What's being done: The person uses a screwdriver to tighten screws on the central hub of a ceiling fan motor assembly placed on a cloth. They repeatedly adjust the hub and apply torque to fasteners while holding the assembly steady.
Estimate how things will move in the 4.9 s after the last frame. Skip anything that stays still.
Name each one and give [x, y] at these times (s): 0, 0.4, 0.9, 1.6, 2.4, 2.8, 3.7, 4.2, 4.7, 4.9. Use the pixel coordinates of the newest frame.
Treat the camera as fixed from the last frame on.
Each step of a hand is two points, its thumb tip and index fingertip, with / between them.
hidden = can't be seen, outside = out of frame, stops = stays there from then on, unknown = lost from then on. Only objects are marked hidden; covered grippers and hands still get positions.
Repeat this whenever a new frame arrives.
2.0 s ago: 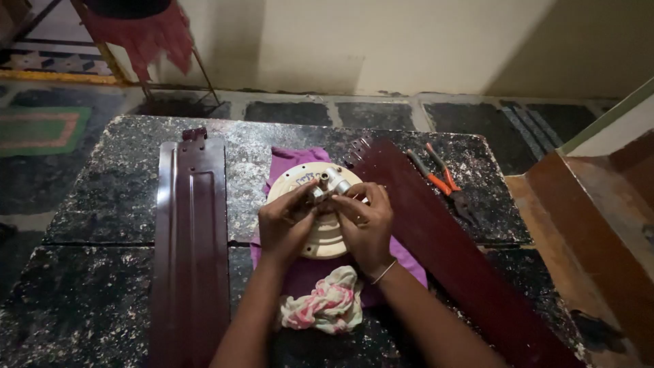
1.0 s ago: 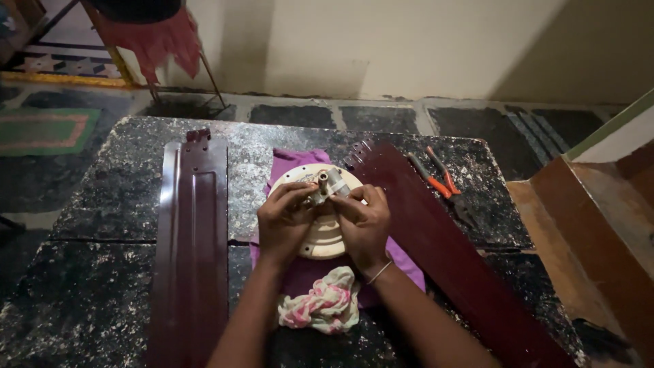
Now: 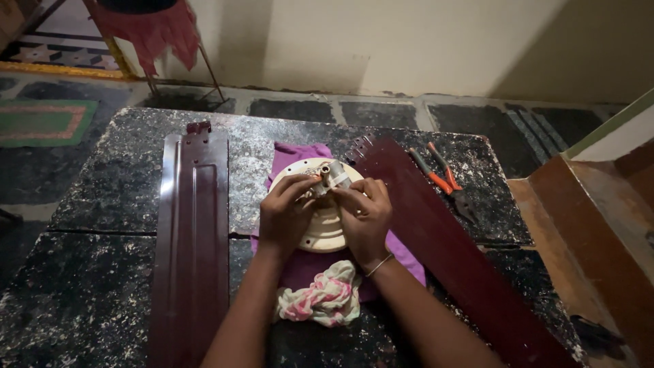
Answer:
screwdriver with yellow shaft and green handle: hidden hidden hidden hidden hidden [384, 260] [424, 227] [399, 255] [399, 220] [376, 226]
right hand: [334, 196]/[335, 187] [332, 197]/[332, 186] [331, 196]/[332, 184] [335, 199]/[329, 183] [337, 201]/[328, 184] [376, 189]/[376, 177] [416, 231]/[423, 202] [388, 232]/[387, 225] [391, 225]/[395, 202] [387, 238]/[374, 210]

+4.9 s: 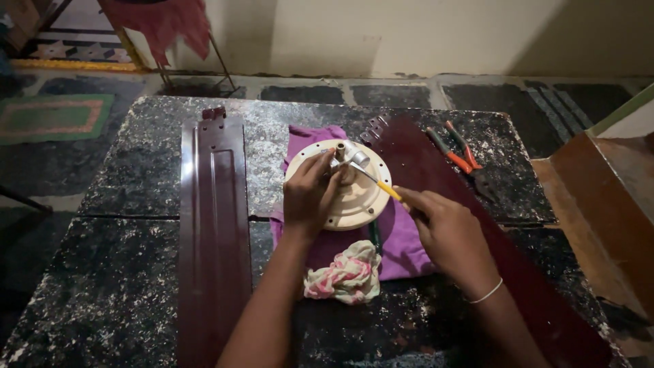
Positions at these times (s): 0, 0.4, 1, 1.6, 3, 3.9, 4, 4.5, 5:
right hand: [410, 213]/[396, 186] [408, 210]/[396, 190] [406, 213]/[393, 194] [408, 212]/[395, 196] [408, 216]/[393, 198] [403, 213]/[400, 199] [403, 211]/[400, 199] [402, 211]/[400, 197] [402, 211]/[392, 194]

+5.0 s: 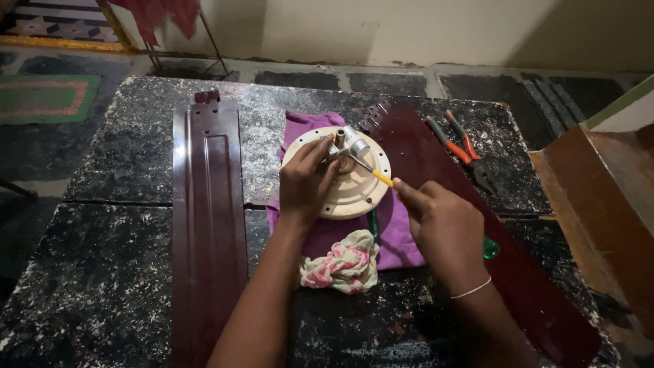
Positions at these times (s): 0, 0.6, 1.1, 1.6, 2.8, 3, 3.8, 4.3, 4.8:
right hand: [402, 201]/[392, 183] [405, 202]/[395, 184] [404, 202]/[396, 186] [401, 205]/[393, 184] [408, 210]/[395, 181] [407, 205]/[395, 177] [406, 205]/[390, 175] [392, 197]/[384, 176] [400, 190]/[398, 170]

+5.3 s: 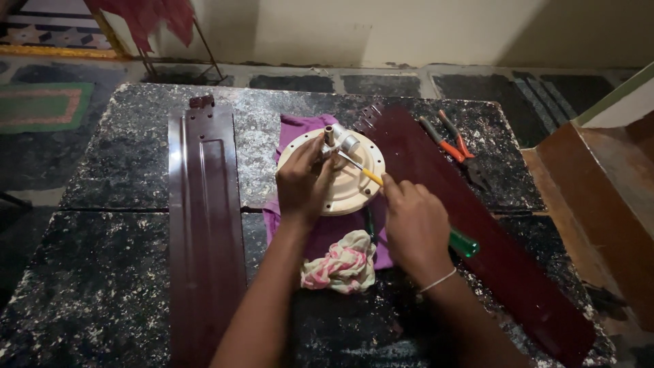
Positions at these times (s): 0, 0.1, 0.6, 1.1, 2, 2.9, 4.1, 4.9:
right hand: [391, 196]/[386, 178] [397, 200]/[387, 174] [388, 194]/[380, 168] [407, 214]/[395, 166] [411, 208]/[404, 191] stops

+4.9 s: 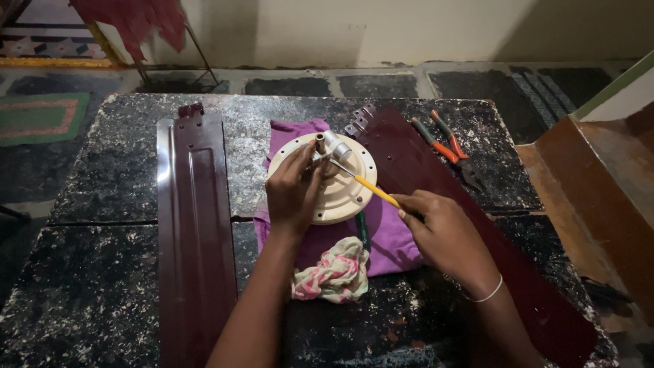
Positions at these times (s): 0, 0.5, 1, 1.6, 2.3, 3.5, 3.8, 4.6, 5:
screwdriver with yellow shaft and green handle: [395, 203] [395, 204] [397, 197] [393, 199] [398, 198] [402, 202] [404, 201] [411, 194] [405, 200]
right hand: [403, 215]/[394, 195] [402, 214]/[392, 197] [412, 208]/[396, 189] [401, 221]/[393, 190] [394, 203]/[387, 183] [411, 226]/[410, 189] [418, 219]/[414, 191] [439, 208]/[426, 181] [412, 216]/[418, 190]

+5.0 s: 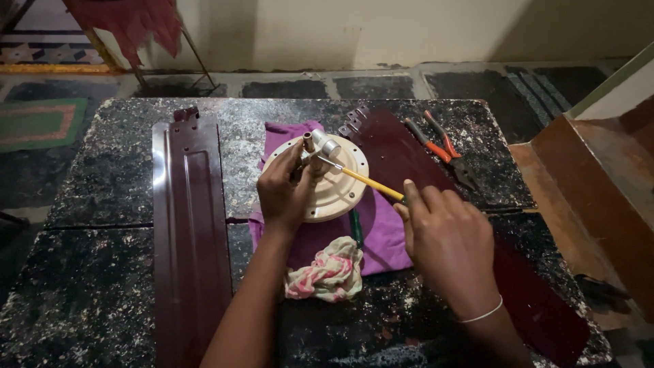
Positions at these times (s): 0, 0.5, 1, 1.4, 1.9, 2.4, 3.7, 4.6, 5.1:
right hand: [402, 211]/[408, 184] [404, 219]/[392, 196] [404, 208]/[398, 188] [420, 214]/[410, 182] [420, 204]/[414, 177] [414, 206]/[413, 190] [402, 212]/[403, 193] [408, 208]/[414, 189] [409, 212]/[417, 196]

